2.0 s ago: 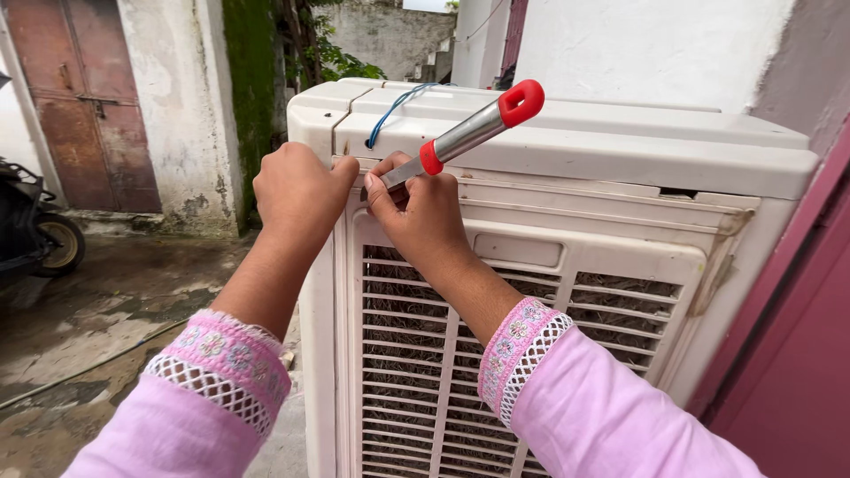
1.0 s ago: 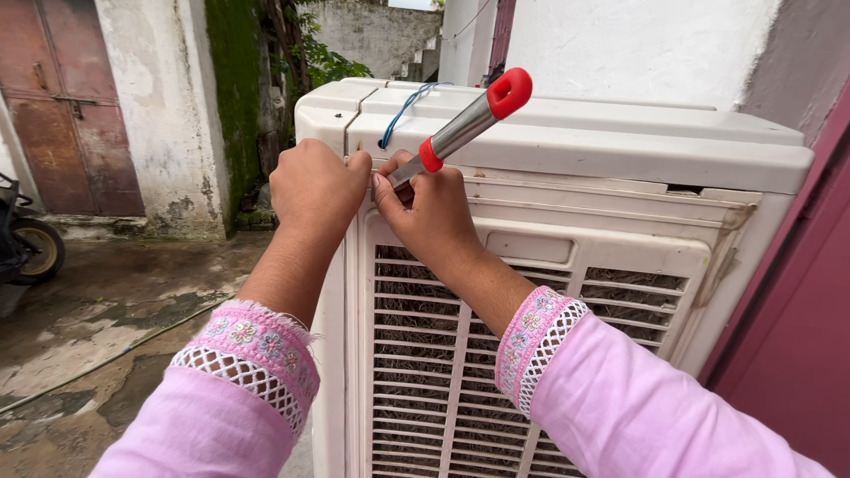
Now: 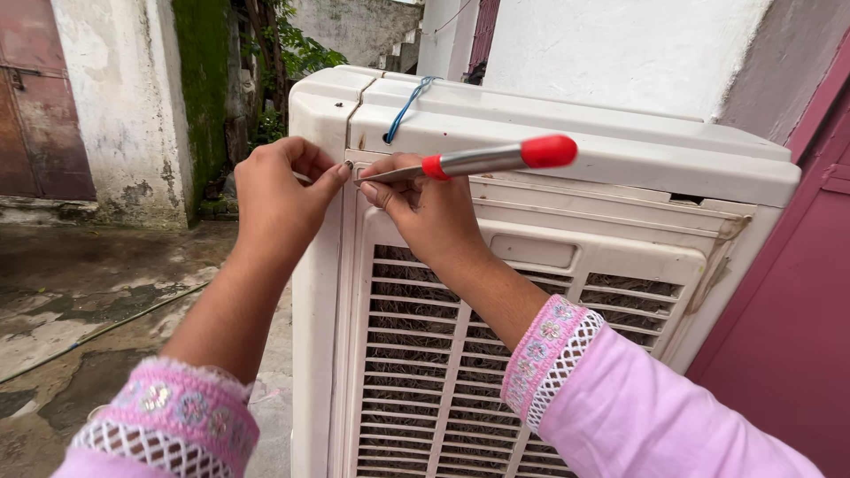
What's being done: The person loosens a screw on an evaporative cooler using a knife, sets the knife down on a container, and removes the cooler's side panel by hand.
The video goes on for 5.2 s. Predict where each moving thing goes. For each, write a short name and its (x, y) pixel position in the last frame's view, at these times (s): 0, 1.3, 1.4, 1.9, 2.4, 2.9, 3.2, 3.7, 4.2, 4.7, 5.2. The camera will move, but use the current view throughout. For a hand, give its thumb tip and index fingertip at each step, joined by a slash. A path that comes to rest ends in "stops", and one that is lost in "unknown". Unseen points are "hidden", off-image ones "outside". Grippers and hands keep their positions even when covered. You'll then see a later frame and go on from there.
knife with red and steel handle: (465, 163) (474, 209) (475, 209) (473, 210) (469, 211) (471, 213) (470, 211) (467, 192) stops
small dark screw: (356, 182) (347, 164) (347, 166) (346, 169) (343, 167) (342, 171) (340, 167) stops
right hand: (362, 186)/(369, 179) (362, 170)/(365, 160) (363, 169)/(366, 159) (359, 172)/(362, 162) (352, 172)/(355, 162) (356, 180)/(355, 169) (351, 175)/(353, 165) (350, 173)/(351, 163) (355, 175)/(353, 167) (351, 173)/(350, 163) (348, 170)/(348, 162)

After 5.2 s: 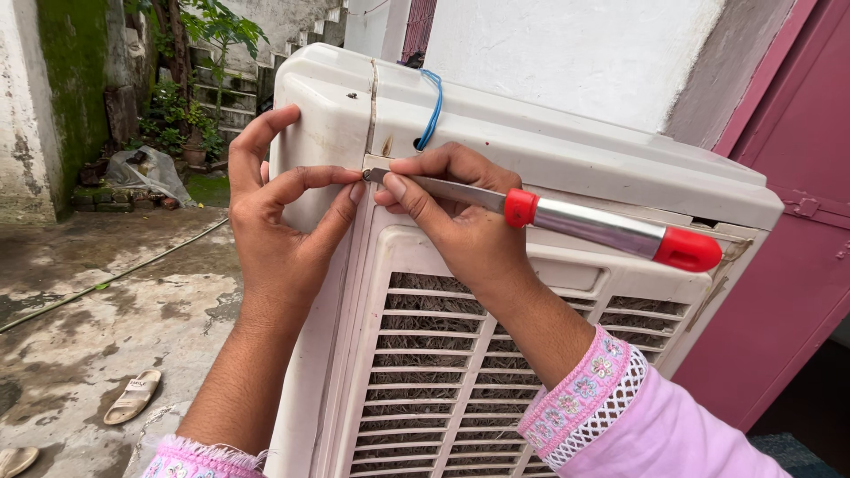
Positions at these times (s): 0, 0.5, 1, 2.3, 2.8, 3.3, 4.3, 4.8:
knife with red and steel handle: (542, 212) (528, 228) (521, 243) (464, 299) (473, 294) (466, 301) (525, 263) (528, 265)
right hand: (397, 182)/(395, 172) (387, 180)/(388, 174) (389, 188)/(390, 182) (373, 189)/(387, 193) (375, 186)/(388, 190) (374, 191)/(388, 193) (398, 183)/(412, 179) (403, 184)/(414, 179)

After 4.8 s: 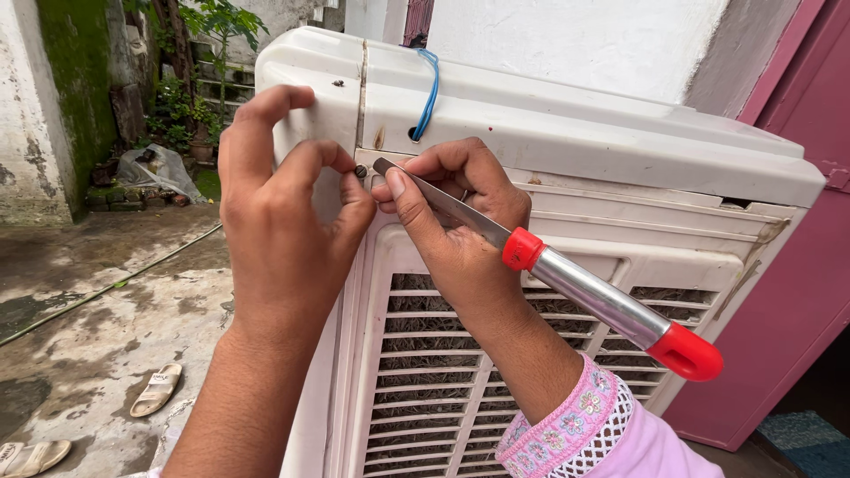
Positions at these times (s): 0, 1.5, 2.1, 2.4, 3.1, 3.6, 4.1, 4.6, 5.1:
knife with red and steel handle: (542, 262) (534, 249) (506, 243) (507, 214) (551, 194) (552, 154) (544, 73) (524, 148) (512, 119)
left hand: (354, 179)/(339, 175) (352, 177)/(279, 131) (343, 179)/(270, 88) (340, 166)/(340, 144) (350, 191)/(333, 143) (365, 181)/(353, 169) (358, 172)/(354, 166) (343, 179)/(351, 174) (344, 171)/(344, 169)
right hand: (397, 175)/(409, 169) (379, 175)/(394, 176) (371, 169)/(392, 181) (360, 180)/(389, 182) (381, 179)/(401, 177) (374, 186)/(400, 177) (380, 139)/(388, 194) (368, 133)/(370, 198) (369, 132)/(369, 193)

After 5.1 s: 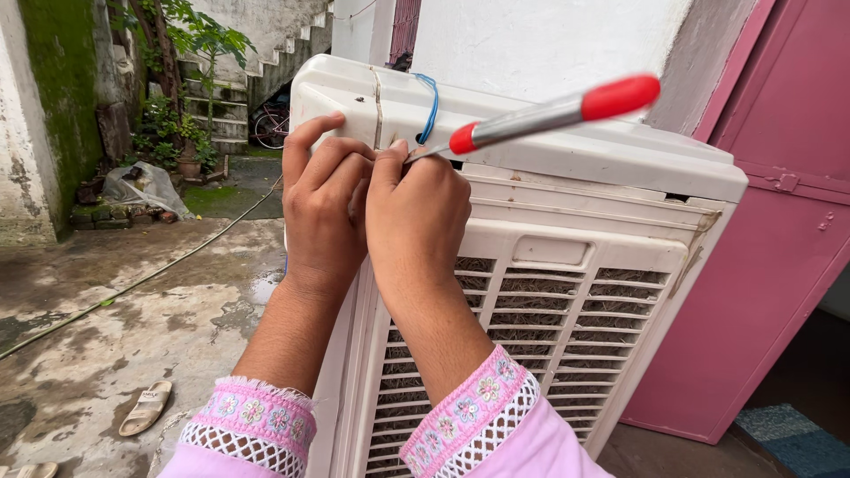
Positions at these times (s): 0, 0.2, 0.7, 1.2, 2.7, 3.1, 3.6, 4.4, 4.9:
knife with red and steel handle: (502, 129) (482, 79) (414, 70) (447, 157) (426, 178) (394, 178) (415, 186) (415, 181) (413, 177)
left hand: (372, 171)/(372, 170) (369, 172)/(369, 169) (377, 171)/(376, 157) (372, 170)/(373, 159) (421, 192)/(429, 137) (394, 188)/(392, 134) (400, 187)/(404, 145) (397, 198)/(387, 163) (404, 187)/(393, 168)
right hand: (392, 140)/(390, 188) (394, 134)/(392, 177) (376, 148)/(402, 164) (387, 183)/(401, 168) (411, 191)/(412, 164) (375, 187)/(386, 190) (396, 181)/(398, 170) (392, 188)/(399, 186) (394, 185)/(412, 172)

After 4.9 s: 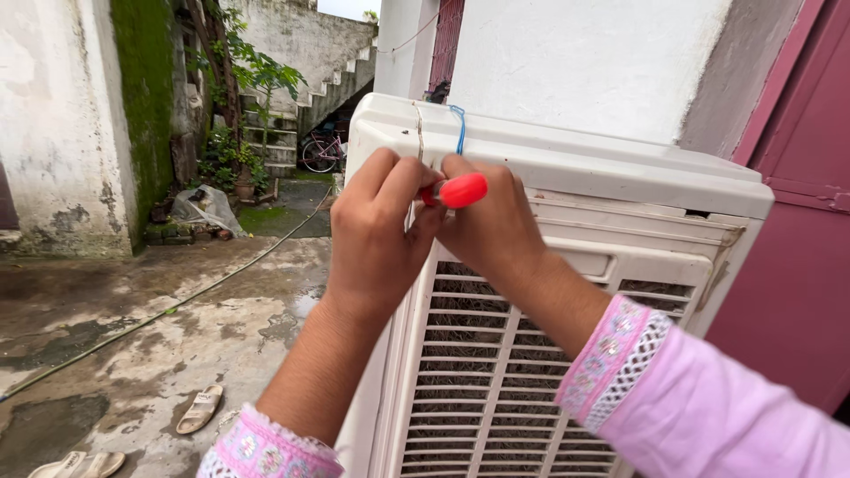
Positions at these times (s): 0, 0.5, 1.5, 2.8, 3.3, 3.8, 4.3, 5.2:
knife with red and steel handle: (442, 193) (410, 189) (458, 175) (430, 98) (575, 92) (572, 100) (527, 97) outside
left hand: (434, 201)/(425, 184) (429, 177)/(421, 153) (450, 189)/(440, 151) (417, 206)/(399, 198) (418, 192)/(412, 185) (437, 176)/(436, 167) (503, 138)/(490, 133) (693, 160)/(696, 156)
right hand: (425, 201)/(442, 189) (411, 193)/(419, 195) (433, 192)/(422, 183) (421, 184)/(407, 178) (456, 143)/(451, 133) (544, 151)/(543, 154) (569, 135)/(551, 158) outside

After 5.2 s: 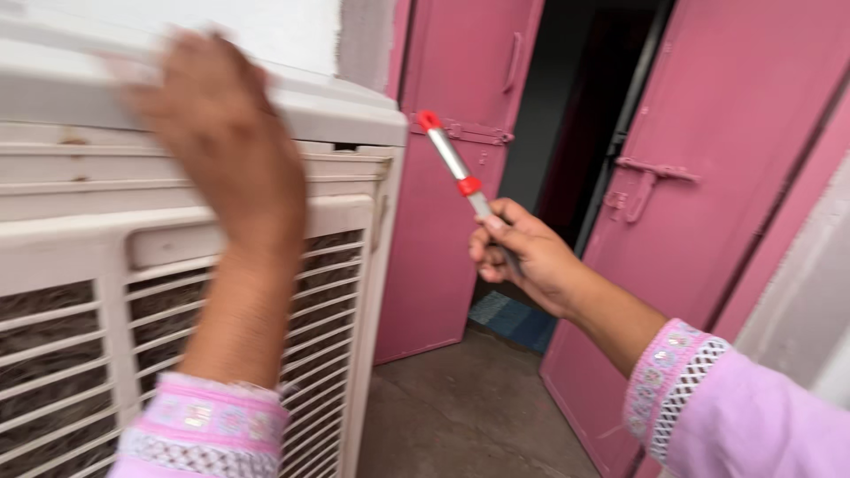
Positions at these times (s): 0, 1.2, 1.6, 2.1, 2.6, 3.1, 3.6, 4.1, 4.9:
knife with red and steel handle: (465, 181) outside outside outside outside hidden hidden hidden hidden
cooler's slatted side panel: (173, 358) (173, 358) (173, 358) (173, 358) (173, 358) (173, 358) (173, 358) (173, 358) (311, 296)
left hand: (253, 93)/(252, 87) outside outside outside outside outside (659, 393)/(657, 385) (616, 378)/(612, 368) (551, 347)/(550, 334)
right hand: (490, 214)/(479, 222) outside outside outside outside (772, 380)/(760, 361) (585, 295)/(577, 282) (515, 284)/(493, 245) (406, 277)/(394, 250)

